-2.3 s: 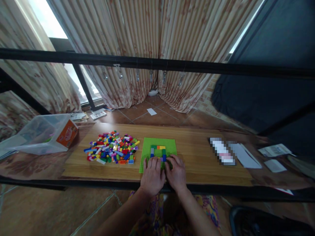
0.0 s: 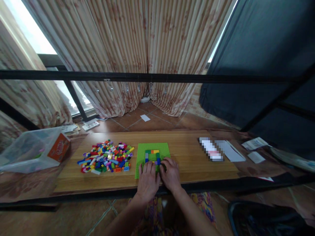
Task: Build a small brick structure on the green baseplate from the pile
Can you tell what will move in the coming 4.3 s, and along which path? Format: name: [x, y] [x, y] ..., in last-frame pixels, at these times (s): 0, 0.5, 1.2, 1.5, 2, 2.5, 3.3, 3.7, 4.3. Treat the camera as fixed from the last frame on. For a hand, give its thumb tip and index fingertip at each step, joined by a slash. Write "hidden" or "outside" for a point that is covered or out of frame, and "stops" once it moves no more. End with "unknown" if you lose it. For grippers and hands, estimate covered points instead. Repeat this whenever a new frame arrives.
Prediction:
blue brick: hidden hidden hidden hidden [122, 164] [120, 164] [123, 170] [125, 169] [128, 174]
left hand: [156, 173]/[156, 164] [140, 189]/[141, 176] [122, 169]/[121, 164] [122, 167]/[121, 164] [121, 166]/[121, 165] [118, 167]/[121, 162] [121, 167]/[123, 166] [121, 168]/[124, 166] [130, 174]/[129, 174]

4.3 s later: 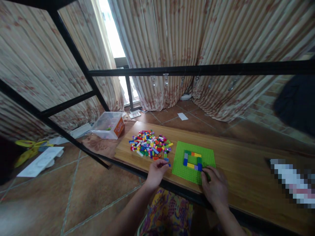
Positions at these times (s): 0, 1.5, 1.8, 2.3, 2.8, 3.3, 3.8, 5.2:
blue brick: [168, 165] [161, 164] stops
red, white and pink brick cluster: hidden hidden hidden [134, 144] [133, 146] [150, 152] [174, 165] [186, 185]
left hand: [169, 165]/[168, 165] [133, 154]/[135, 151] [135, 153]/[136, 152] [136, 144]/[137, 143] [133, 143]/[134, 142] [145, 150]/[148, 150] [175, 170]/[177, 162] [192, 188]/[186, 191]

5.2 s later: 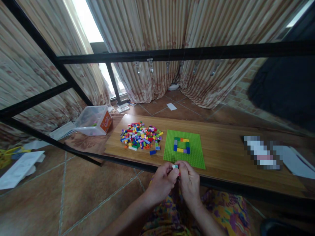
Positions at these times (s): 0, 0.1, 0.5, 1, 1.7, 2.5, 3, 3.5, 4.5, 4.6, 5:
red, white and pink brick cluster: [176, 168] [177, 171] [170, 162] [146, 144] [152, 144] [157, 148] [157, 146] [155, 144] [148, 141] [149, 141] hidden
small yellow and green brick piece: hidden hidden [177, 162] [158, 138] hidden hidden hidden hidden hidden hidden hidden
left hand: [180, 169]/[176, 173] [180, 168]/[177, 174] [171, 158]/[169, 163] [149, 144]/[147, 146] [153, 146]/[154, 144] [158, 148]/[160, 149] [156, 148]/[158, 143] [154, 145]/[155, 140] [149, 144]/[149, 139] [149, 146]/[151, 139] [151, 147]/[154, 141]
right hand: [182, 164]/[174, 166] [184, 163]/[176, 166] [179, 152]/[172, 156] [157, 136]/[161, 140] [157, 142]/[155, 142] [162, 143]/[156, 145] [160, 139]/[155, 145] [158, 137]/[154, 144] [154, 132]/[154, 136] [154, 131]/[153, 133] [151, 136]/[149, 135]

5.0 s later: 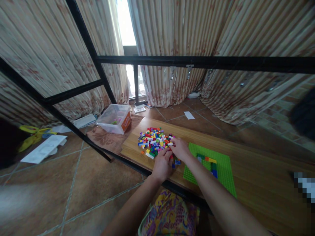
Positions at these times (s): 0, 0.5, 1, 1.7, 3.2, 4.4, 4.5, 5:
long pale blue brick: hidden hidden [156, 136] [160, 145] [167, 147] stops
left hand: [172, 159]/[176, 153] [148, 154]/[149, 147] [150, 158]/[151, 149] [164, 147]/[166, 148] [165, 146]/[165, 145] [160, 137]/[159, 135] [158, 137]/[158, 135] [163, 138]/[165, 134]
right hand: [172, 146]/[169, 144] [171, 141]/[167, 140] [154, 136]/[154, 131] [164, 152]/[166, 140] [172, 146]/[170, 143] [176, 154]/[172, 153] [176, 154]/[172, 153] [174, 145]/[171, 144]

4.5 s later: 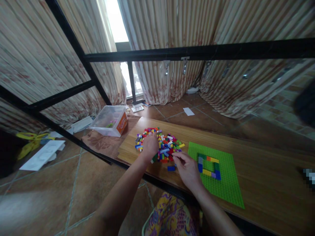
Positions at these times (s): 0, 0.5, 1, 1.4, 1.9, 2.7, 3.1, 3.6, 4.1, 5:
white and green brick cluster: hidden [162, 145] [166, 159] [168, 163] [171, 163] [169, 164] [163, 162] hidden hidden hidden
left hand: [155, 138]/[156, 136] [160, 141]/[162, 135] [167, 157]/[166, 158] [169, 159]/[166, 163] [175, 162]/[172, 168] [169, 160]/[167, 164] [164, 159]/[163, 164] [153, 138]/[154, 140] [147, 141]/[153, 138] [149, 154]/[149, 150]
right hand: [175, 157]/[171, 156] [172, 148]/[169, 146] [168, 155]/[167, 156] [171, 154]/[169, 157] [173, 154]/[170, 160] [172, 158]/[170, 164] [169, 158]/[169, 161] [160, 137]/[157, 138] [164, 140]/[156, 136] [185, 173]/[180, 171]

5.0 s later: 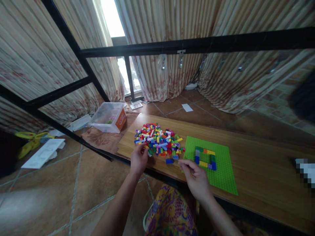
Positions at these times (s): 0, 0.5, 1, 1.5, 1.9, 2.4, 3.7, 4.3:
yellow brick: [147, 147] [156, 150] [156, 156] [154, 156] [154, 157] [153, 157] [161, 157] hidden
dark green brick: [150, 152] [162, 154] [171, 155] [168, 165] [175, 166] [187, 171] [235, 179] [245, 180]
long white brick: hidden [162, 157] [168, 158] [165, 170] [155, 156] hidden hidden [152, 151]
left hand: [148, 148]/[148, 144] [159, 153]/[156, 150] [157, 153]/[156, 151] [164, 166]/[163, 168] [153, 152]/[151, 149] [157, 159]/[157, 152] [164, 161]/[163, 153] [171, 162]/[171, 160]
right hand: [182, 164]/[177, 163] [162, 160]/[162, 151] [173, 155]/[169, 154] [171, 163]/[167, 165] [179, 164]/[175, 165] [193, 171]/[189, 168] [238, 184]/[235, 176] [246, 183]/[248, 177]

